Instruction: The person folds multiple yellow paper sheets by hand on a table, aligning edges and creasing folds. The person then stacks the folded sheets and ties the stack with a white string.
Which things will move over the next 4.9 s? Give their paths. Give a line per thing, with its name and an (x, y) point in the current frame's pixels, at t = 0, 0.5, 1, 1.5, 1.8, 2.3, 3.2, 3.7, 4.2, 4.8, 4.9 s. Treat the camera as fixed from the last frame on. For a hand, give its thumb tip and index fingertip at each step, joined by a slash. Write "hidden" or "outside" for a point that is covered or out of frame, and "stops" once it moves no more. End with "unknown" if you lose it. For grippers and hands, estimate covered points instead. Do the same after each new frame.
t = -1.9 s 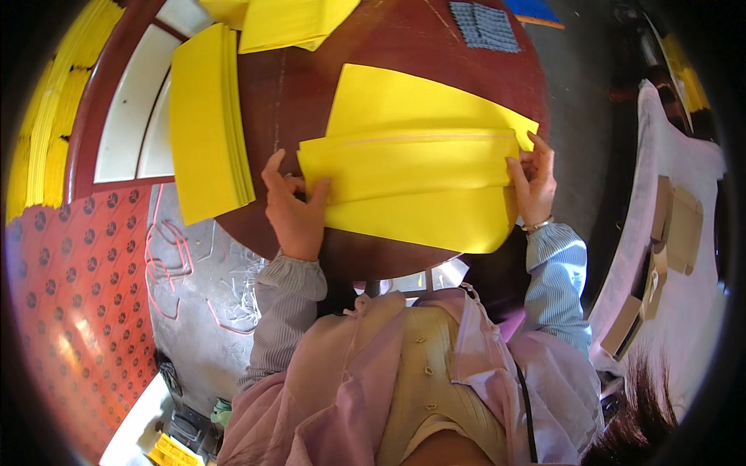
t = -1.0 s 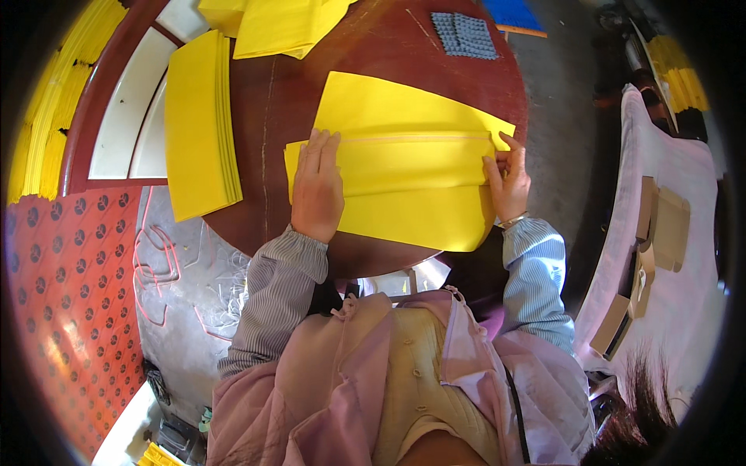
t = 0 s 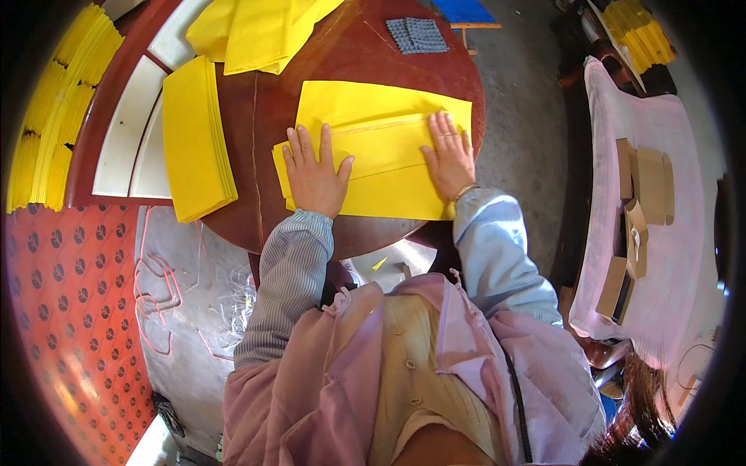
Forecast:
folded yellow paper sheet: (375, 148) (360, 143) (362, 149) (361, 151) (363, 151) (365, 152) (366, 157) (359, 155) (369, 155) (366, 160) (365, 160)
left hand: (347, 157)/(325, 125) (339, 158)/(339, 129) (334, 176)/(328, 172) (331, 177)/(333, 165) (326, 181)/(320, 177) (342, 174)/(357, 161) (312, 189)/(312, 178) (321, 192)/(327, 188) (315, 195)/(320, 176) (318, 195)/(315, 189) (320, 196)/(318, 187)
right hand: (418, 148)/(427, 118) (373, 160)/(362, 133) (385, 165)/(387, 160) (390, 165)/(381, 157) (409, 165)/(412, 162) (395, 161)/(392, 150) (426, 165)/(426, 158) (370, 182)/(363, 168) (409, 177)/(411, 170) (437, 168)/(442, 165) (438, 169)/(443, 163)

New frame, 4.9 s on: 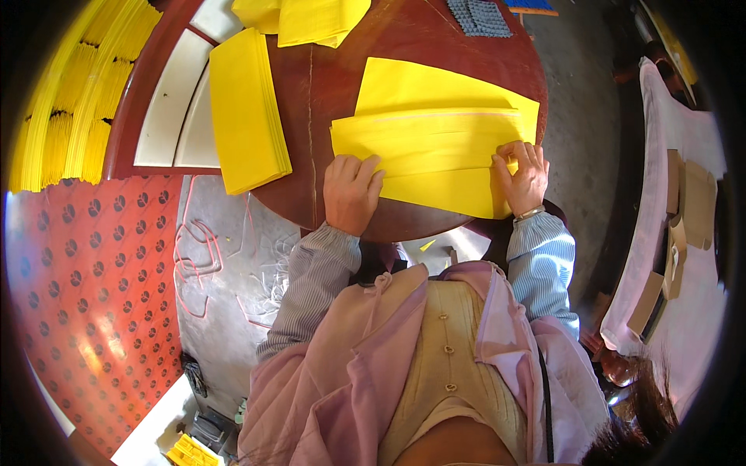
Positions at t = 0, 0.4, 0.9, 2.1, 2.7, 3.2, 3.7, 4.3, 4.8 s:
folded yellow paper sheet: (427, 142) (427, 143) (440, 141) (436, 138) (427, 139) (436, 143) (440, 134) (440, 137) (439, 165)
left hand: (378, 175)/(377, 166) (394, 173)/(399, 158) (381, 179)/(389, 169) (409, 148)/(399, 111) (418, 144)/(398, 110) (397, 146)/(354, 112) (403, 143)/(359, 112) (449, 175)/(458, 167) (430, 167)/(429, 148)
right hand: (499, 158)/(504, 153) (460, 164)/(454, 148) (465, 170)/(469, 158) (495, 153)/(502, 139) (419, 145)/(427, 109) (471, 132)/(485, 102) (487, 104)/(486, 99) (489, 96)/(486, 88) (503, 158)/(492, 144)

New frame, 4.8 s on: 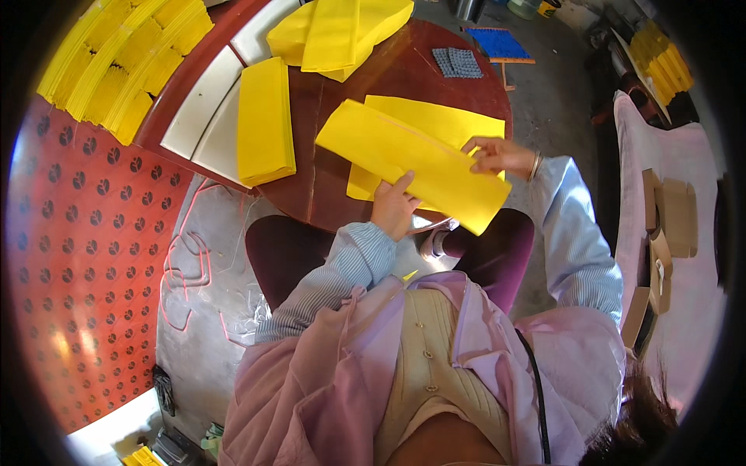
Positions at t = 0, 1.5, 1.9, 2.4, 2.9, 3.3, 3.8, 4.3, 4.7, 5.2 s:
folded yellow paper sheet: (414, 161) (260, 120) (256, 118) (277, 120) (277, 120) (277, 120) hidden hidden hidden hidden
folded yellow paper sheet: (332, 33) (332, 33) (332, 33) (332, 33) (334, 29) (340, 53) (256, 87) (267, 118) (268, 116) hidden
left hand: (409, 174)/(410, 163) (255, 122)/(250, 119) (238, 144)/(255, 136) (247, 148)/(251, 137) (311, 58)/(311, 61) (339, 82)/(347, 81) (253, 88)/(257, 75) (256, 112)/(259, 111) (253, 117)/(243, 112) (252, 123)/(258, 116)
right hand: (470, 167)/(462, 159) (286, 124)/(293, 121) (294, 136)/(306, 123) (330, 154)/(342, 123) (376, 102)/(388, 85) (362, 73)/(361, 73) (294, 120)/(295, 96) (290, 138)/(297, 118) (305, 134)/(316, 115) (295, 118)/(307, 107)

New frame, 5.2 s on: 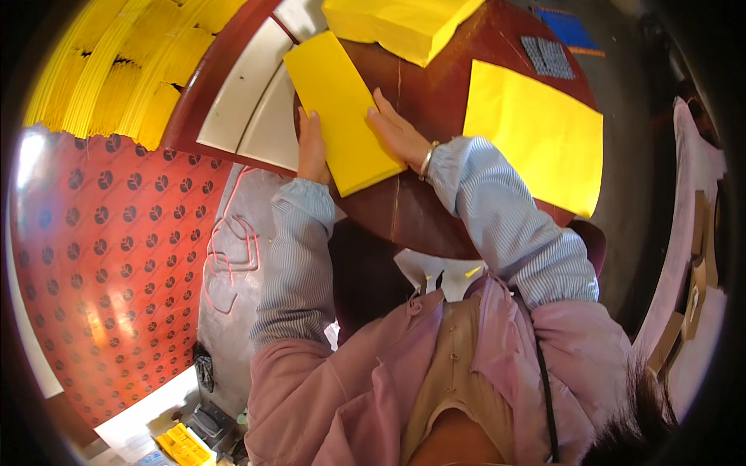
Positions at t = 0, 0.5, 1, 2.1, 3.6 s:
stack of folded yellow sheets: (343, 112) (341, 117) (356, 106) stops
left hand: (311, 111)/(317, 101) (315, 140)/(296, 125) (377, 170)/(346, 148) (358, 173)/(371, 154) (364, 173)/(362, 151)
right hand: (368, 109)/(379, 93) (397, 137)/(398, 117) (399, 180)/(401, 166) (384, 191)/(384, 166) (374, 202)/(374, 173)

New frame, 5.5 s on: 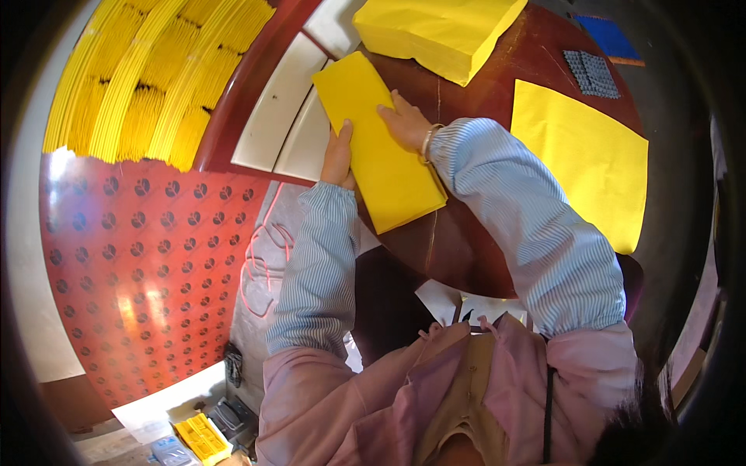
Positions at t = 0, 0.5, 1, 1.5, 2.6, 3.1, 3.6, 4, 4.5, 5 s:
stack of folded yellow sheets: (378, 142) (422, 233) (443, 261) (469, 228) (472, 163) (471, 185) (466, 183) (466, 166) (465, 164) (444, 183)
left hand: (345, 123)/(356, 116) (404, 236)/(387, 229) (422, 257)/(430, 242) (460, 234)/(449, 194) (473, 242)/(431, 160) (464, 291)/(349, 187) (448, 283)/(335, 141) (466, 245)/(430, 164) (444, 205)/(426, 170) (425, 175)/(418, 180)
right hand: (373, 108)/(395, 94) (442, 215)/(448, 181) (441, 263)/(450, 222) (474, 250)/(469, 200) (469, 235)/(489, 149) (469, 239)/(486, 155) (469, 239)/(485, 156) (471, 235)/(487, 153) (473, 210)/(488, 153) (438, 181)/(462, 152)

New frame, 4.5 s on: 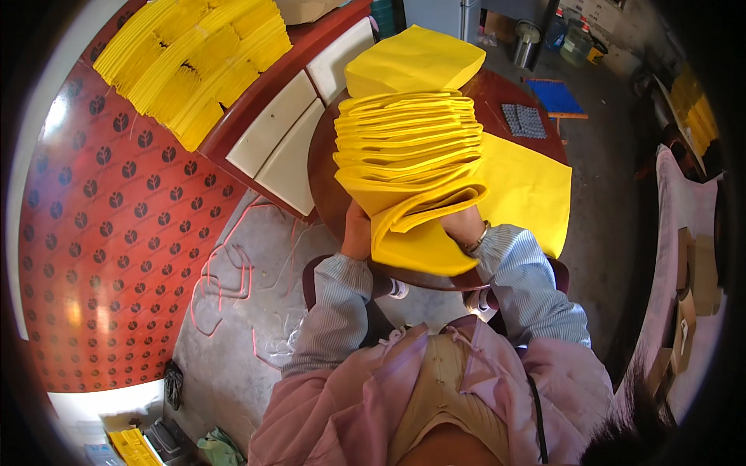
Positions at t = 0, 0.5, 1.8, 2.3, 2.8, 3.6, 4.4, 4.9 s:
stack of folded yellow sheets: (410, 177) (393, 200) (385, 195) (386, 191) (390, 204) (388, 208) (380, 219) (340, 237)
left hand: (393, 208)/(381, 183) (379, 191)/(373, 200) (431, 251)/(415, 198) (426, 244)/(410, 195) (354, 150)/(344, 157) (412, 175)/(405, 145) (410, 157)/(391, 126) (344, 343)/(340, 342)
right hand: (415, 211)/(428, 169) (389, 194)/(411, 180) (362, 170)/(353, 166) (373, 152)/(361, 141) (393, 135)/(395, 139) (404, 271)/(389, 254) (420, 268)/(404, 246) (393, 305)/(386, 292)

